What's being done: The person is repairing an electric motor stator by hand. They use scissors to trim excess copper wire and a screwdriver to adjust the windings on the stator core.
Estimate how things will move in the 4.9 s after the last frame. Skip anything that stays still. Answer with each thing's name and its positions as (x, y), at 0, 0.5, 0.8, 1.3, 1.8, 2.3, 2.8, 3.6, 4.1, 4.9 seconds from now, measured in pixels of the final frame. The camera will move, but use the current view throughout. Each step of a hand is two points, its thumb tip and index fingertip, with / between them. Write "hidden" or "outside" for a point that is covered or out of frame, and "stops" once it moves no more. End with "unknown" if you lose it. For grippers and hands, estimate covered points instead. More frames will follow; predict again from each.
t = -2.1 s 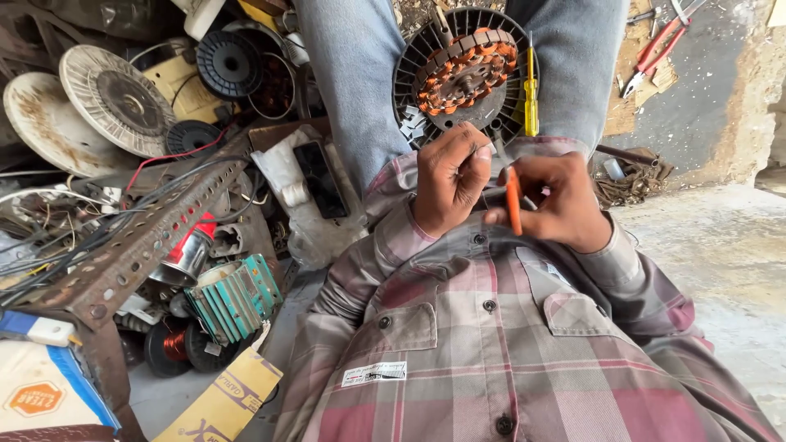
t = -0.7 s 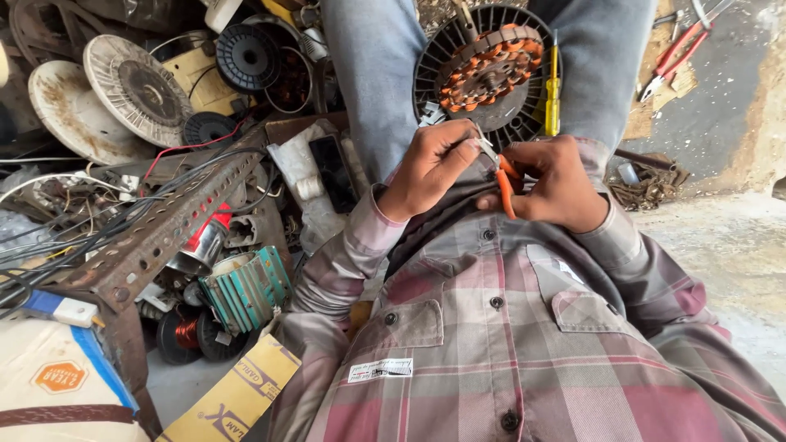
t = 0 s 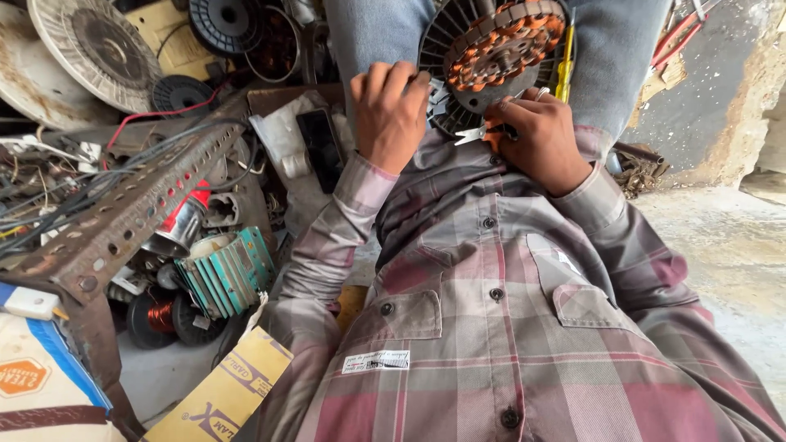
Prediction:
orange-handled scissors: (489, 134) (528, 112) (560, 101) (541, 134) (519, 158) (506, 155) (508, 144) (566, 91) (454, 142) (527, 103)
small white insulation piece: hidden (442, 105) (454, 107) (478, 111) (505, 116) hidden hidden hidden hidden hidden
left hand: (427, 87)/(425, 75) (440, 98)/(442, 86) (500, 133)/(499, 122) (496, 125)/(494, 137) (501, 113)/(501, 118) (485, 112)/(489, 116) (489, 103)/(482, 114) (421, 83)/(415, 76) (402, 74)/(416, 56) (495, 145)/(480, 142)
right hand: (494, 136)/(489, 115) (498, 115)/(513, 103) (509, 126)/(527, 110) (507, 136)/(526, 112) (491, 188)/(523, 165) (490, 182)/(501, 161) (485, 177)/(517, 157) (530, 117)/(560, 92) (460, 142)/(453, 124) (497, 135)/(516, 72)

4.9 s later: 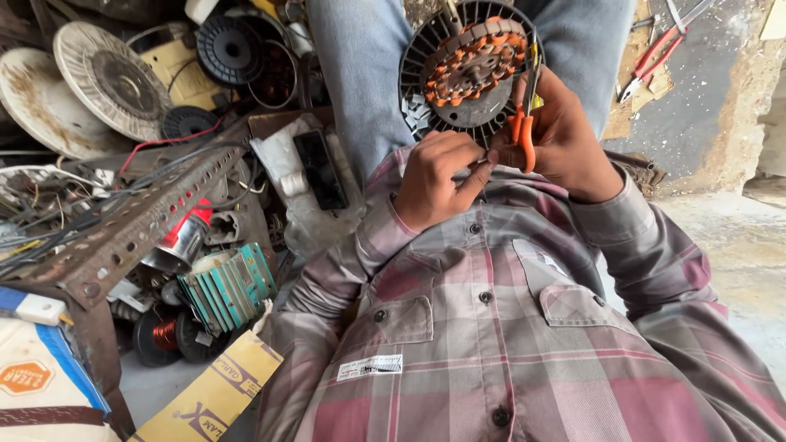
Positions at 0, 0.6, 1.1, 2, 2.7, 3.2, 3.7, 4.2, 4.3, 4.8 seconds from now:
orange-handled scissors: (526, 119) (504, 184) (512, 177) (515, 173) (562, 118) (590, 121) (579, 132) (559, 127) (562, 124) (577, 132)
small white insulation piece: (481, 161) (474, 142) (481, 143) (483, 142) hidden hidden hidden hidden hidden hidden
left hand: (496, 162)/(482, 159) (483, 146)/(480, 147) (484, 146)/(483, 147) (482, 149)/(482, 144) (415, 112)/(415, 104) (294, 145)/(292, 143) (287, 237)/(282, 239) unknown
right hand: (498, 152)/(512, 90) (489, 218)/(513, 188) (494, 208)/(524, 187) (500, 201)/(533, 185) (534, 136)/(569, 118) (570, 147)/(593, 137) (562, 148)/(587, 117) (537, 144)/(575, 127) (537, 141)/(576, 124) (557, 139)/(578, 122)

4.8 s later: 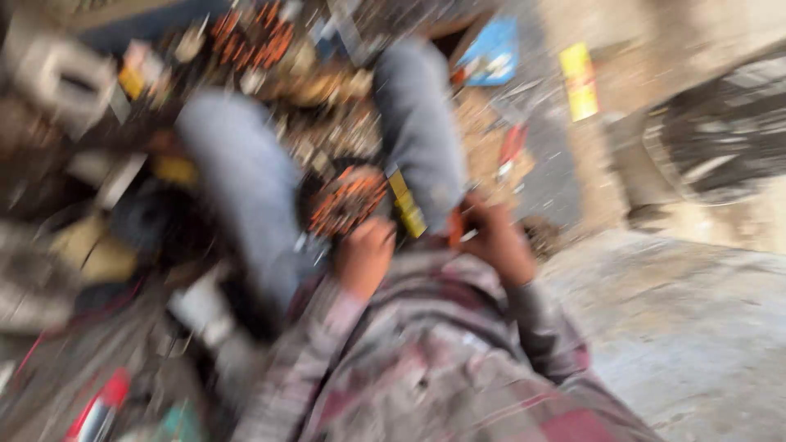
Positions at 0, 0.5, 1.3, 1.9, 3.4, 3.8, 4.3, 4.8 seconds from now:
orange-handled scissors: (457, 225) (447, 230) (424, 240) (420, 283) (419, 278) (414, 278) (404, 275) (402, 276)
small white insulation piece: hidden hidden hidden (384, 254) (376, 255) (376, 254) (370, 258) (367, 262)
left hand: (393, 235)/(393, 224) (394, 240)/(387, 231) (384, 258)/(383, 255) (382, 257)/(382, 254) (378, 256)/(379, 260) (381, 258)/(383, 266) (372, 259)/(371, 268) (368, 263)/(374, 271)
right hand: (444, 234)/(454, 217) (427, 247)/(453, 225) (399, 256)/(418, 229) (409, 315)/(433, 285) (412, 309)/(440, 285) (411, 311)/(440, 285) (402, 305)/(420, 280) (402, 307)/(422, 281)

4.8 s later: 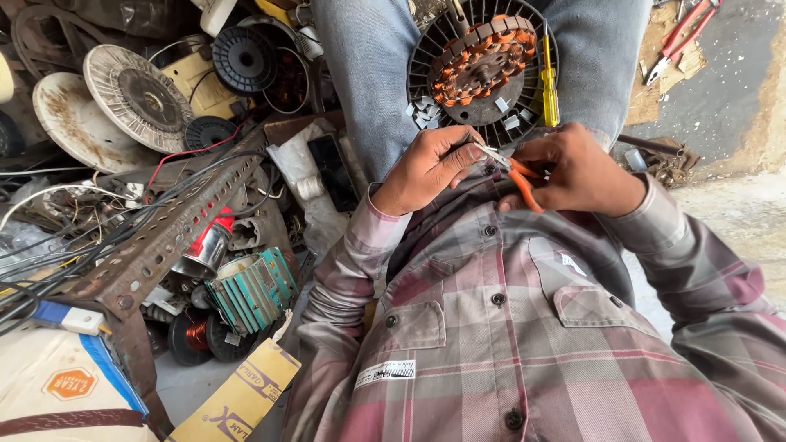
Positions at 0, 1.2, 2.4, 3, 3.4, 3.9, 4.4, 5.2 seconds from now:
orange-handled scissors: (515, 172) (530, 172) (517, 190) (524, 183) (520, 171) (516, 118) (573, 111) (525, 188)
left hand: (483, 148)/(484, 160) (503, 148)/(502, 152) (492, 149)/(491, 153) (494, 142)/(493, 151) (491, 140)/(487, 155) (434, 113)/(435, 105) (518, 142)/(513, 134) (504, 135)/(502, 139)
right hand: (505, 206)/(536, 183) (508, 160)/(520, 147) (498, 221)/(535, 203) (504, 219)/(542, 199) (504, 196)/(537, 185) (517, 122)/(527, 107) (527, 132)/(546, 117) (504, 218)/(548, 199)

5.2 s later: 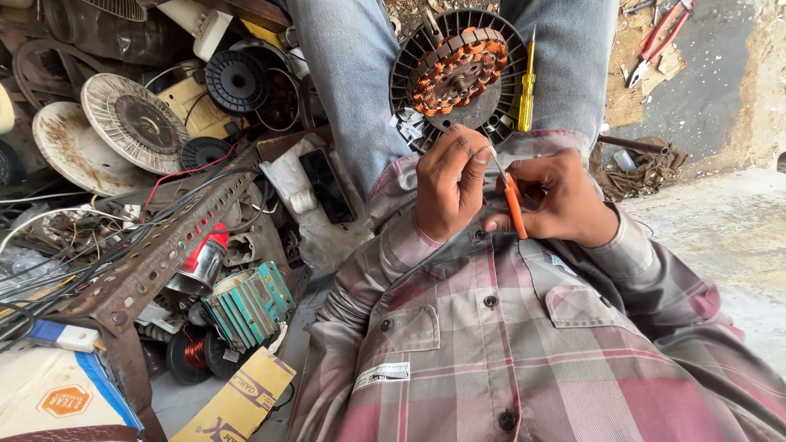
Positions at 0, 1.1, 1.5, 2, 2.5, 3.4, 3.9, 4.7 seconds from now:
orange-handled scissors: (510, 194) (536, 169) (492, 130) (539, 126) (508, 185) (498, 188) (500, 187) (505, 183)
left hand: (484, 145)/(482, 149) (461, 139)/(458, 151) (414, 129)/(415, 118) (487, 152)/(484, 152) (471, 138)/(474, 143) stops
right hand: (491, 225)/(532, 203) (508, 184)/(536, 176) (493, 134)/(501, 119) (499, 155)/(517, 132) (488, 216)/(522, 188) (480, 221)/(517, 197) (483, 223)/(507, 198) (488, 220)/(528, 198)

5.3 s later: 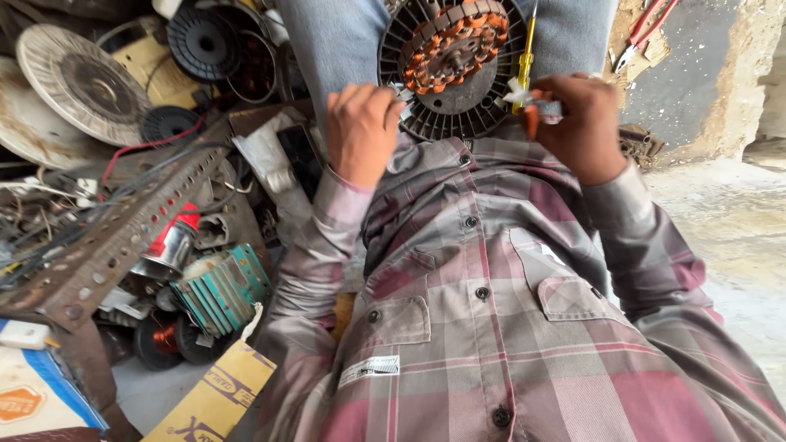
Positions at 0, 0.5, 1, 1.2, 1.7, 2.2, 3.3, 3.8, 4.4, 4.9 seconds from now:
orange-handled scissors: (528, 106) (497, 132) (511, 111) (515, 111) (514, 104) (542, 125) (510, 161) (514, 159) (509, 134) (522, 136)
left hand: (409, 96)/(399, 99) (407, 105)/(397, 100) (442, 120)/(430, 115) (474, 133)/(462, 129) (481, 133)/(470, 126) (488, 116)/(491, 120) (489, 117)/(484, 122) (489, 117)/(484, 128) (487, 134)/(489, 148) (510, 140)/(513, 144)
right hand: (513, 107)/(524, 96) (502, 124)/(501, 106) (515, 110)/(513, 92) (515, 113)/(513, 92) (511, 105)/(518, 91) (501, 134)/(545, 109) (489, 194)/(533, 175) (497, 196)/(537, 173) (493, 163)/(516, 123) (536, 149)/(537, 126)

